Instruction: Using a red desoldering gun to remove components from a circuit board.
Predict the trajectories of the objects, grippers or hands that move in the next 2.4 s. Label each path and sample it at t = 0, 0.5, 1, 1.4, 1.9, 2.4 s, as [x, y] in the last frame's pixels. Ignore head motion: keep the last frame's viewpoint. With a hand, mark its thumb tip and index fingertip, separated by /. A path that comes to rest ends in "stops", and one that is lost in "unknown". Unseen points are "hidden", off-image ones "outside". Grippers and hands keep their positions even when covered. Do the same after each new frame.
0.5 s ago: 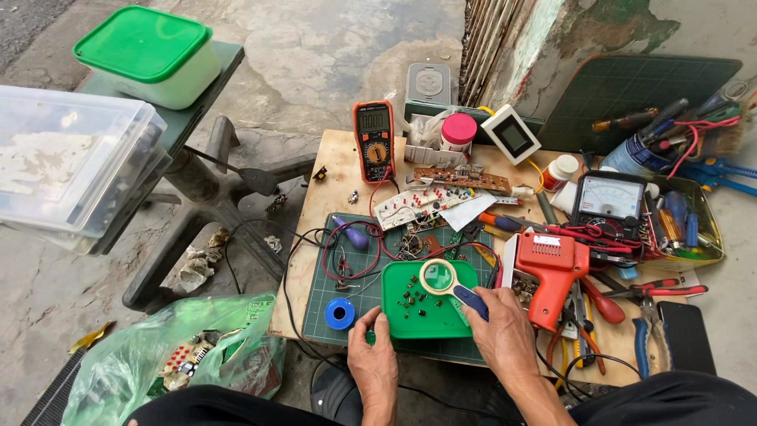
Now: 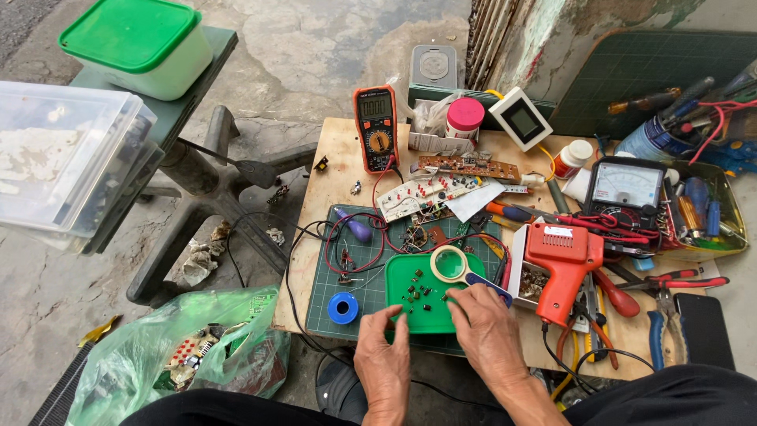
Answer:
right hand: [450, 308]/[450, 293] [443, 305]/[447, 300] [446, 302]/[448, 301] [431, 294]/[432, 287] [429, 290]/[430, 288] [434, 302]/[426, 291]

